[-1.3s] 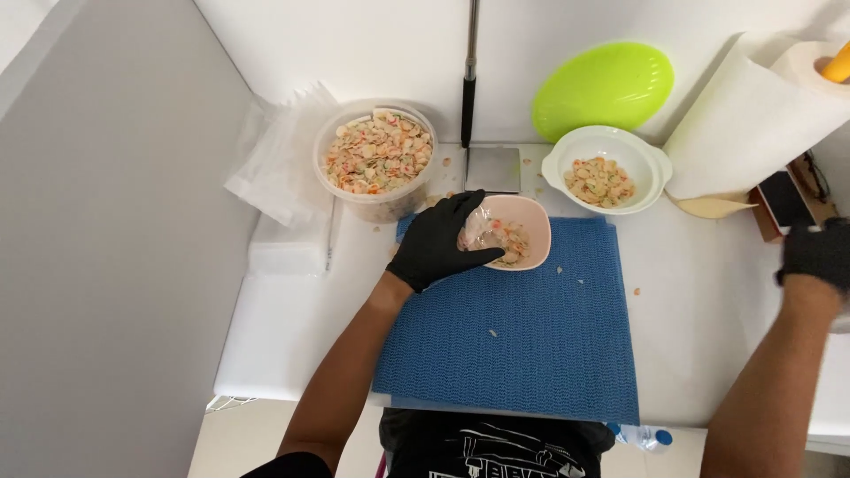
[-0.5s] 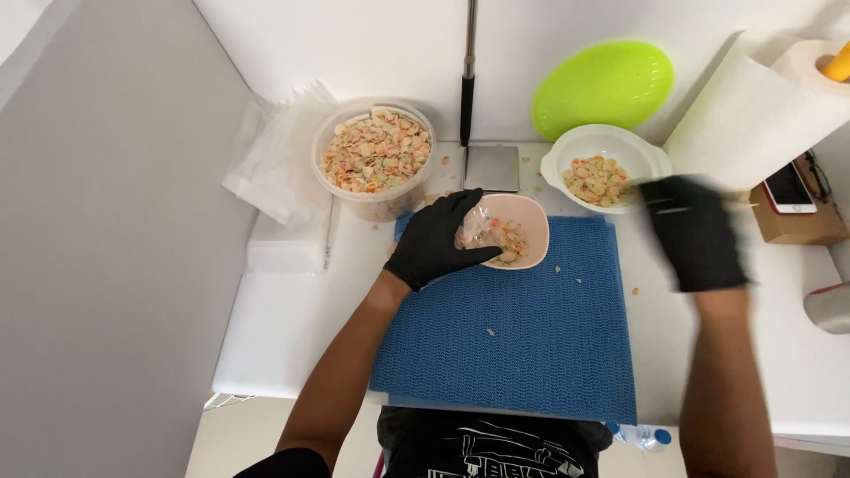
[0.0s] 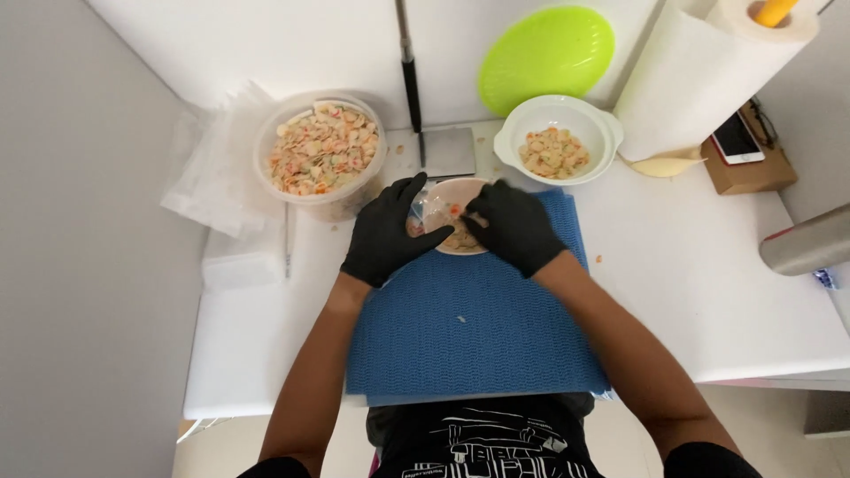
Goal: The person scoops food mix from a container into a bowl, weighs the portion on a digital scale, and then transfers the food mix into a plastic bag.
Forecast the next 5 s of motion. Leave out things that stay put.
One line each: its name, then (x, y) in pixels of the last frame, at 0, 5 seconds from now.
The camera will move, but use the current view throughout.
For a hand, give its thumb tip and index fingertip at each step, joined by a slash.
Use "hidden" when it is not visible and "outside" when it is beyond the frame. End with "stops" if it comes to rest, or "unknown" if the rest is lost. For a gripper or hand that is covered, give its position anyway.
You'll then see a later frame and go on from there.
clear plastic bag of food mix: (422, 218) (377, 255)
left hand: (451, 235)/(424, 173) (430, 55)/(395, 9)

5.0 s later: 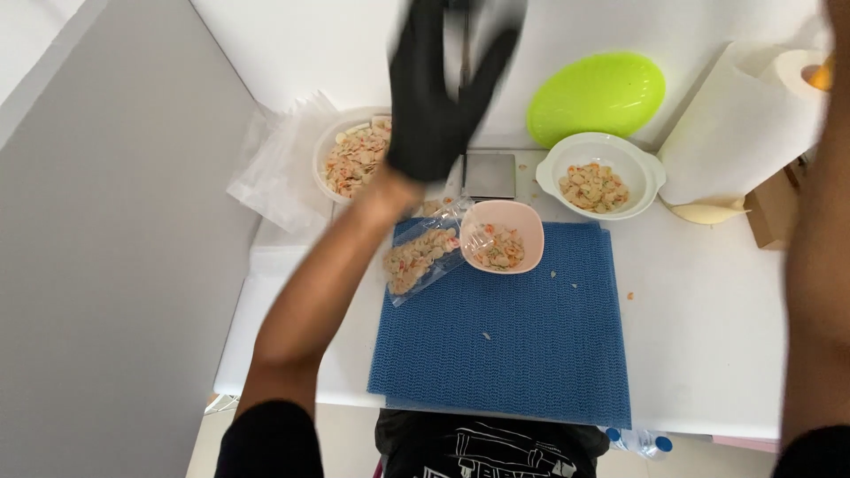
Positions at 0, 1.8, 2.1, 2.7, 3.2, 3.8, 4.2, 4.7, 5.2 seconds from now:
clear plastic bag of food mix: (425, 254) (453, 234) (453, 234) (458, 227) (452, 231) stops
left hand: (502, 81)/(479, 40) (482, 251)/(457, 194) (481, 252)/(457, 194) (488, 247)/(462, 189) (481, 252)/(462, 189) (475, 249)/(466, 196) (473, 255)/(468, 198) (481, 260)/(466, 197) (480, 257)/(465, 193)

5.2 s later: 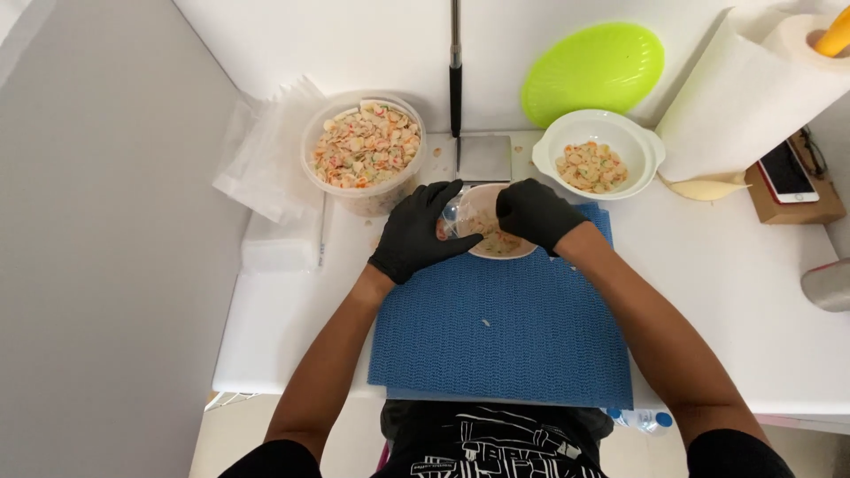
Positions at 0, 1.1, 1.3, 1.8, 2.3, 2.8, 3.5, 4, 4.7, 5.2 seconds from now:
right hand: (486, 218)/(496, 205) (493, 220)/(500, 209) (494, 218)/(497, 211) (462, 206)/(467, 190) (483, 233)/(483, 223) (488, 208)/(493, 195) (492, 216)/(492, 212) (485, 223)/(488, 211) (490, 230)/(487, 225) (480, 225)/(484, 212)

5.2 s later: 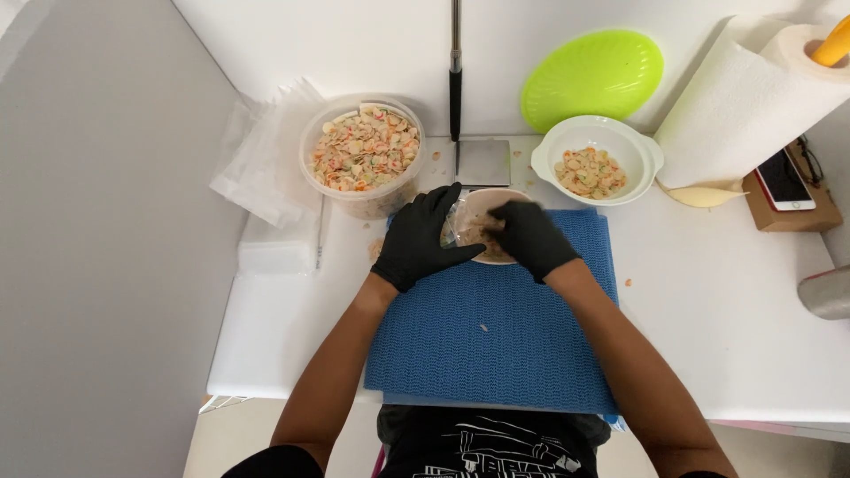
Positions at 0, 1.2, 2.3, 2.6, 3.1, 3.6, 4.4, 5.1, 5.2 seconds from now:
right hand: (479, 231)/(482, 218) (495, 223)/(492, 219) (484, 239)/(487, 225) (487, 229)/(492, 221) (485, 243)/(484, 231) (489, 223)/(488, 208) (485, 242)/(485, 226) (471, 217)/(470, 206) (469, 214)/(470, 201)

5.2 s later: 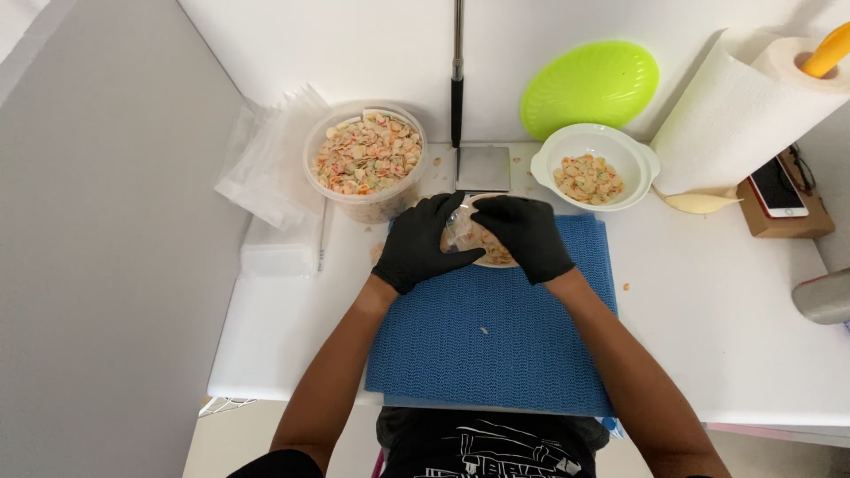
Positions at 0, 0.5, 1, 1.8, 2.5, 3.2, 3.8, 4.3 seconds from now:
right hand: (470, 217)/(470, 205) (481, 245)/(481, 239) (497, 216)/(496, 209) (492, 223)/(492, 218) (489, 223)/(496, 220) (494, 225)/(495, 216) (485, 237)/(484, 228) (485, 241)/(485, 228)

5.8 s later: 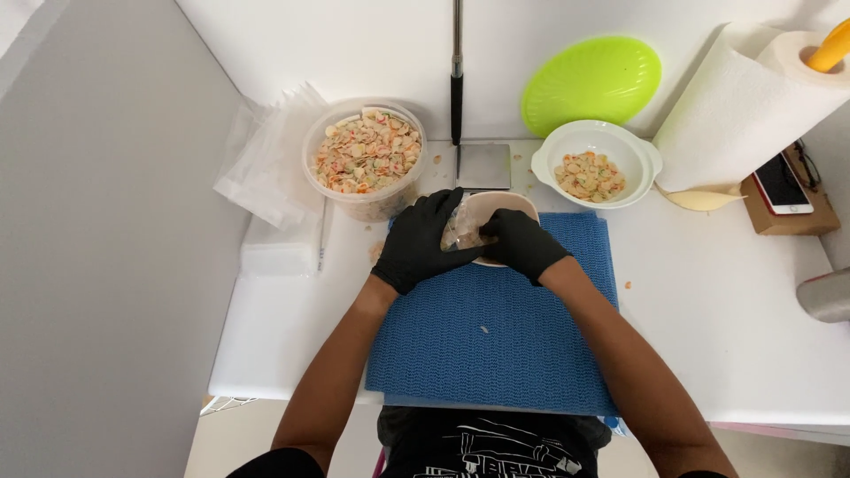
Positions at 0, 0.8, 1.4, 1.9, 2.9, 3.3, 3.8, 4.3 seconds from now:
right hand: (479, 245)/(480, 232) (487, 235)/(491, 220) (494, 217)/(492, 213) (480, 249)/(483, 237) (489, 241)/(489, 232) (495, 228)/(493, 218) (478, 249)/(482, 238) (482, 218)/(482, 212)

